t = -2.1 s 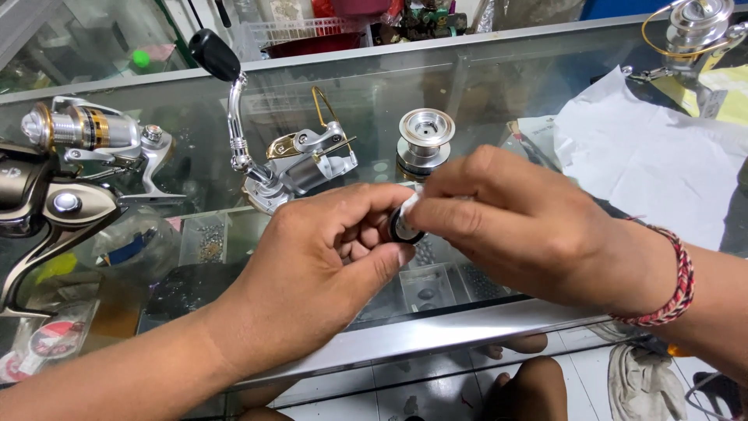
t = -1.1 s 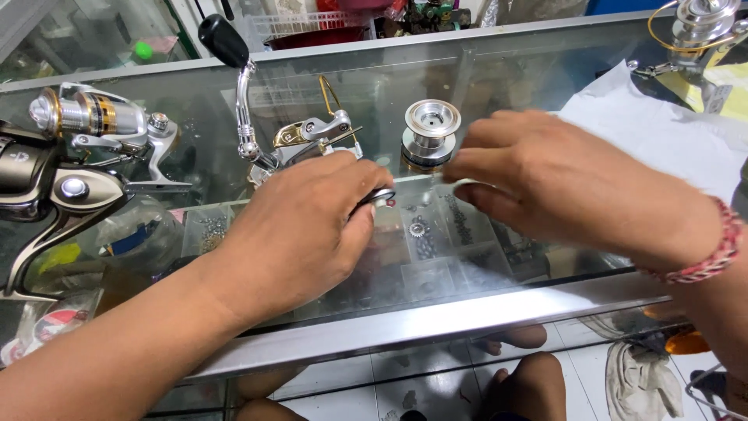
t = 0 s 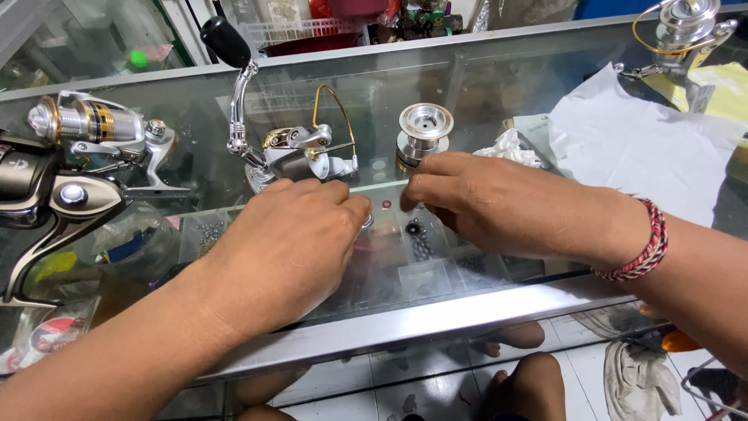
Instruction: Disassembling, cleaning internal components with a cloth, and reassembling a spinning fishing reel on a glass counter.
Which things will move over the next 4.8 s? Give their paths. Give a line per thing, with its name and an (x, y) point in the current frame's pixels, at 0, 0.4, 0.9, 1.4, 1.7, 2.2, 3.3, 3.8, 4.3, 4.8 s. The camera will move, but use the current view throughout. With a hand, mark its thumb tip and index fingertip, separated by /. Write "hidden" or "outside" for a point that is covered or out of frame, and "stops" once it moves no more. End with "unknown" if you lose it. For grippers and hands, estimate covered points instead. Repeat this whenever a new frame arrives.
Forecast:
silver spinning reel body with black handle knob: (290, 164) (290, 164) (290, 164) (290, 164) (290, 164) (290, 164) (304, 153) (307, 159) (311, 160) (320, 157)
silver and gold spool: (422, 134) (422, 134) (422, 134) (422, 134) (422, 134) (435, 143) (432, 155) (440, 136) (440, 136) (437, 147)
round silver drag knob: (366, 221) (364, 225) (364, 226) (364, 226) (364, 226) (364, 226) (364, 226) (364, 226) (378, 228) (383, 223)
left hand: (350, 233)/(350, 226) (345, 232)/(349, 223) (349, 224)/(361, 202) (371, 221)/(360, 205) (384, 222)/(375, 193) (357, 162)/(346, 105) (307, 182)/(321, 76) (308, 184)/(330, 93) (326, 196)/(338, 94) (328, 190)/(342, 96)
right hand: (442, 208)/(404, 210) (457, 207)/(402, 213) (451, 207)/(386, 207) (475, 160)/(462, 171) (445, 141)/(431, 95) (430, 159)/(413, 111) (416, 163)/(400, 123) (410, 207)/(393, 200) (392, 235)/(361, 219) (435, 145)/(423, 122)

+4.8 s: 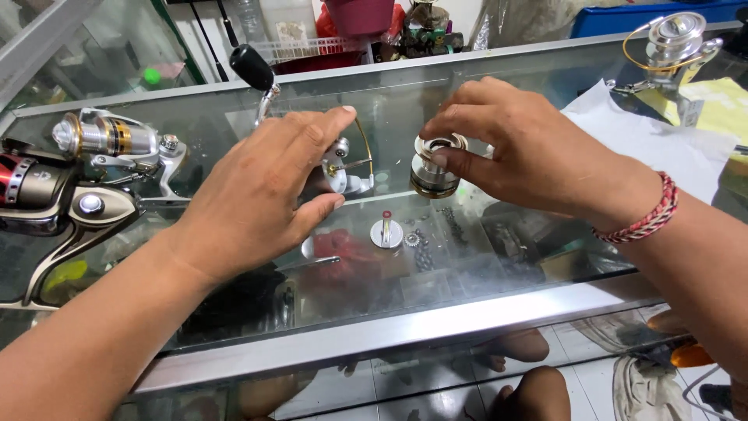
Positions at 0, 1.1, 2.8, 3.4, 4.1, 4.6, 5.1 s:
silver spinning reel body with black handle knob: (327, 173) (308, 185) (313, 184) (313, 184) (313, 184) (317, 178) (322, 187)
silver and gold spool: (437, 163) (435, 166) (427, 167) (432, 162) (436, 169) (422, 135) (415, 137)
left hand: (334, 204)/(348, 117) (307, 202)/(298, 137) (259, 301)/(258, 291) unknown
right hand: (435, 161)/(423, 140) (438, 155)/(423, 127) (426, 173)/(419, 159) (437, 152)/(432, 134) (423, 179)/(408, 136) (430, 114)/(411, 97) (441, 95)/(401, 95)

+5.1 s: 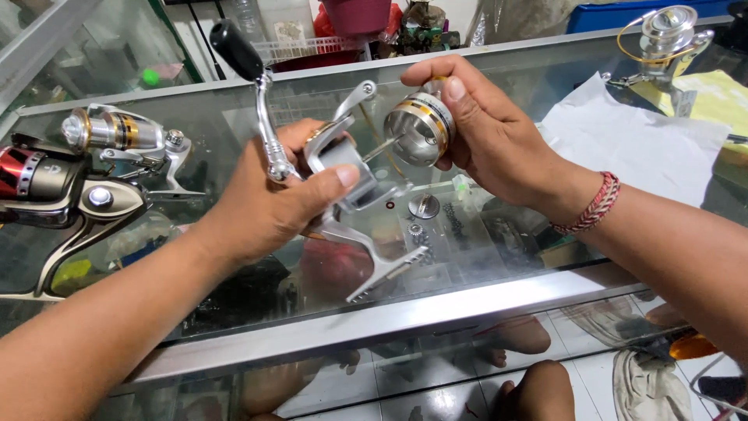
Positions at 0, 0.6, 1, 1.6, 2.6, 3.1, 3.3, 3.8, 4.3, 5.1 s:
silver spinning reel body with black handle knob: (331, 175) (338, 183) (319, 182) (314, 180) (314, 180) (308, 185) (306, 187) (327, 187) stops
silver and gold spool: (421, 126) (414, 148) (386, 162) (423, 126) (432, 136) stops
left hand: (354, 176)/(357, 157) (366, 190)/(371, 163) (337, 173)/(332, 181) (317, 149)/(320, 180) (320, 159)/(331, 153) (300, 141)/(303, 123) (297, 147)/(292, 113) (260, 166)/(222, 100) (379, 228)/(390, 240) (385, 232)/(413, 242)
right hand: (446, 84)/(406, 86) (432, 138)/(386, 98) (431, 194)/(392, 112) (450, 138)/(418, 80) (427, 237)/(406, 224) (421, 234)/(411, 222) (422, 229)/(413, 222) (418, 228)/(414, 218) (453, 127)/(445, 130) (495, 186)/(506, 175)

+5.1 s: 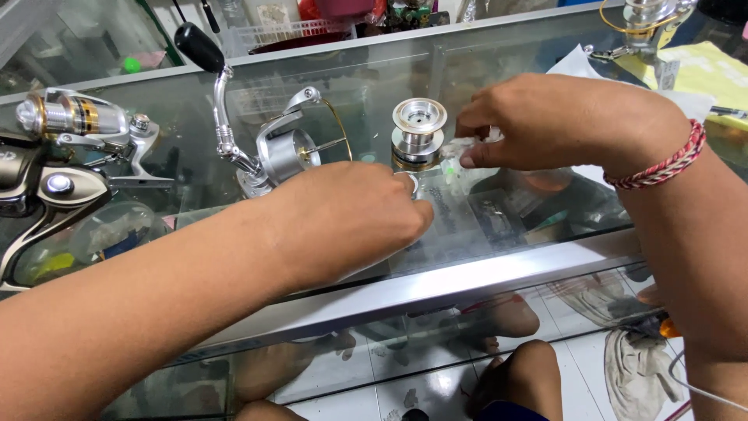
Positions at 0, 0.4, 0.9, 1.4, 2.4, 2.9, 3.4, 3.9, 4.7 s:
silver spinning reel body with black handle knob: (275, 158) (275, 158) (275, 158) (275, 158) (275, 158) (275, 158) (293, 169) stops
silver and gold spool: (417, 132) (417, 132) (409, 123) (386, 135) (396, 136) stops
small toothed metal washer: hidden hidden hidden (326, 120) (348, 127) (358, 130) (350, 137) stops
left hand: (356, 214)/(386, 224) (363, 212)/(388, 219) (374, 199)/(374, 213) (318, 122)/(332, 120) (325, 126)/(313, 114) (329, 193)/(341, 102) (327, 197)/(310, 134) (340, 194)/(336, 147) (341, 198)/(332, 155)
right hand: (471, 166)/(483, 154) (436, 144)/(402, 110) (399, 131)/(384, 93) (381, 136)/(364, 106) (396, 120)/(383, 125) (367, 135)/(353, 126) (355, 144)/(349, 132) (356, 150)/(356, 124) (357, 135)/(346, 126)

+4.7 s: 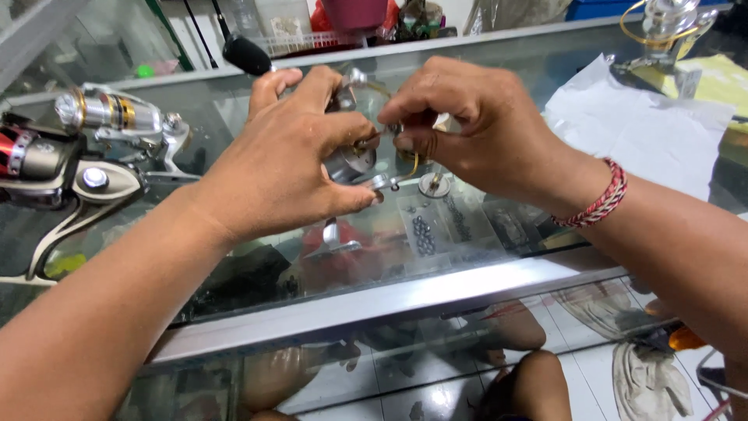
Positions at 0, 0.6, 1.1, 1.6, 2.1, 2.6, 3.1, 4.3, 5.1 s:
silver spinning reel body with black handle knob: (345, 161) (344, 158) (344, 159) (349, 165) (358, 172) (327, 141) (327, 149) (340, 154) (341, 149)
left hand: (371, 194)/(363, 150) (372, 192)/(364, 146) (371, 193)/(370, 143) (376, 197)/(369, 152) (383, 203)/(377, 120) (349, 181)/(345, 108) (348, 188)/(347, 128) (353, 192)/(353, 139) (357, 193)/(353, 144)
right hand: (393, 128)/(385, 119) (397, 125)/(386, 115) (398, 126)/(388, 116) (392, 137)/(395, 126) (379, 172)/(377, 137) (411, 199)/(407, 191) (409, 193)/(385, 176) (410, 198)/(414, 195) (414, 194)/(419, 195)

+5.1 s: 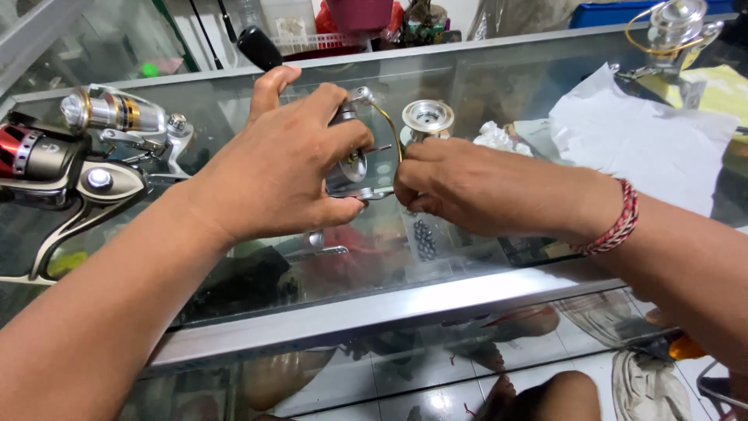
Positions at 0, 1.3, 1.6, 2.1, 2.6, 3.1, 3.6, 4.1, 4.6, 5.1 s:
silver spinning reel body with black handle knob: (344, 170) (350, 177) (349, 178) (347, 176) (353, 174) (354, 177) stops
round silver drag knob: (456, 200) (456, 200) (456, 200) (456, 200) (456, 200) (456, 200) (455, 197) (413, 147) stops
left hand: (359, 207)/(356, 158) (364, 215)/(361, 163) (364, 214)/(361, 163) (365, 211)/(368, 160) (371, 207)/(362, 154) (370, 209)/(373, 156) stops
right hand: (416, 208)/(421, 210) (404, 140)/(397, 148) (398, 147)/(394, 153) (400, 147)/(391, 148) (398, 157)/(385, 158) (466, 166)/(456, 159) (466, 216)/(453, 199) (416, 169)/(415, 142) (413, 165)/(414, 145) (410, 169)/(416, 144)

